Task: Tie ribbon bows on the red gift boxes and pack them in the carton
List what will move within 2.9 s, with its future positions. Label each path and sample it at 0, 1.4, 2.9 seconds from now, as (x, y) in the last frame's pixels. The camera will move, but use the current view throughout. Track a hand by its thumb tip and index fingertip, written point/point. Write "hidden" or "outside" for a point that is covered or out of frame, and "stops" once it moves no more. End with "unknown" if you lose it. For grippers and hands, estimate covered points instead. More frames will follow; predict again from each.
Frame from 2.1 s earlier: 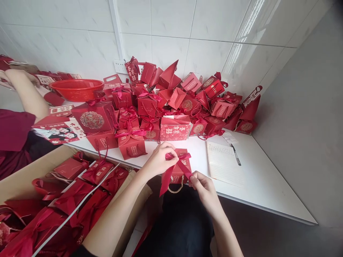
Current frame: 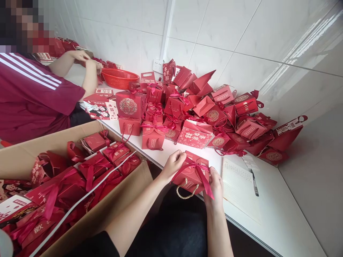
left hand: (188, 153)/(181, 160) (173, 165)/(171, 171) (179, 160)/(175, 161)
right hand: (210, 166)/(208, 174) (210, 167)/(206, 173) (183, 187)/(205, 159)

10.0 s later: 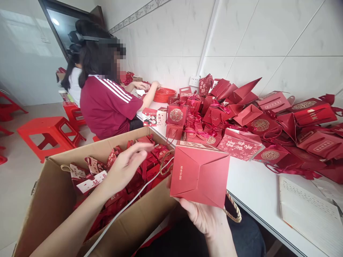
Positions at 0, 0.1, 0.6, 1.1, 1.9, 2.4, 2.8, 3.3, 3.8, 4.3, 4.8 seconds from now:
red gift box with ribbon bow and gold rope handles: (199, 175) (197, 176) (196, 176) (207, 180) (207, 183) (205, 180) (202, 181) (206, 179) (215, 191) (208, 187) (172, 178)
left hand: (150, 155)/(154, 149) (170, 162)/(170, 138) (164, 136)/(178, 147) (197, 183)/(193, 182) (211, 218)/(222, 220) (187, 177)/(186, 149) (193, 167)/(191, 150) (171, 156)/(179, 153) (211, 231)/(232, 235) (203, 231)/(210, 191) (174, 149)/(174, 165)
right hand: (207, 172)/(183, 168) (203, 173)/(181, 169) (218, 183)/(207, 165) (188, 195)/(238, 170) (202, 201)/(246, 175) (231, 177)/(198, 166) (220, 179)/(193, 171) (197, 199)/(233, 173) (204, 214)/(255, 187) (219, 211)/(235, 178) (217, 176)/(180, 172)

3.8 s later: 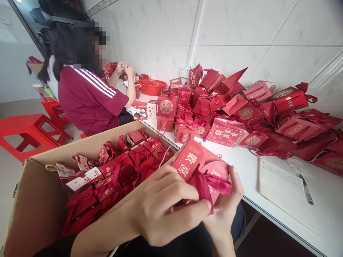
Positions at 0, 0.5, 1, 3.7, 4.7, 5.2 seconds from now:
red gift box with ribbon bow and gold rope handles: (199, 173) (194, 172) (162, 167) hidden hidden hidden
black and clear pen: (306, 189) (306, 189) hidden (312, 183) (292, 161) (295, 165)
left hand: (194, 207)/(212, 208) (183, 206)/(190, 172) (163, 139)/(163, 155) (219, 225)/(217, 229) (279, 208)/(277, 189) (280, 211)/(279, 189)
right hand: (190, 196)/(234, 167) (203, 191)/(219, 162) (204, 161)/(170, 161) (310, 179)/(309, 182) (288, 150)/(274, 155) (263, 159)/(271, 167)

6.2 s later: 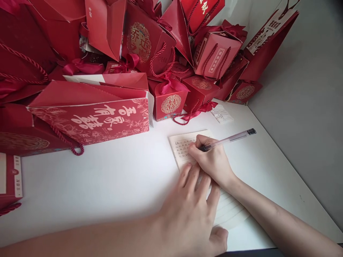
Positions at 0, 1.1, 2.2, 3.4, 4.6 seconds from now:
black and clear pen: (225, 140) (252, 161) stops
red floral gift box with white calligraphy: (94, 116) (94, 116) (123, 134) (182, 148) (247, 196)
left hand: (228, 231)/(216, 179) (197, 156)/(195, 159) (112, 122)/(103, 109) (169, 112)/(167, 115) unknown
right hand: (192, 146)/(203, 154) (238, 120)/(240, 112) (246, 128)/(238, 125) (209, 123)/(201, 114) unknown

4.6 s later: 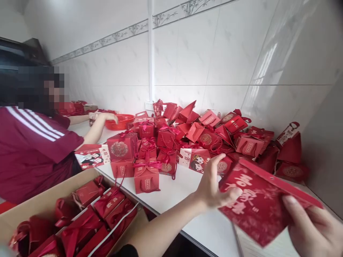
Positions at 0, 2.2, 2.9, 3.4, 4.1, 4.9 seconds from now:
red floral gift box with white calligraphy: (258, 202) (85, 136) (96, 134) (96, 134) hidden hidden
red gift box with ribbon bow and red rope handles: (167, 137) (167, 137) (167, 137) (167, 137) (166, 130) (226, 156)
left hand: (237, 188)/(224, 159) (82, 138)/(79, 139) unknown

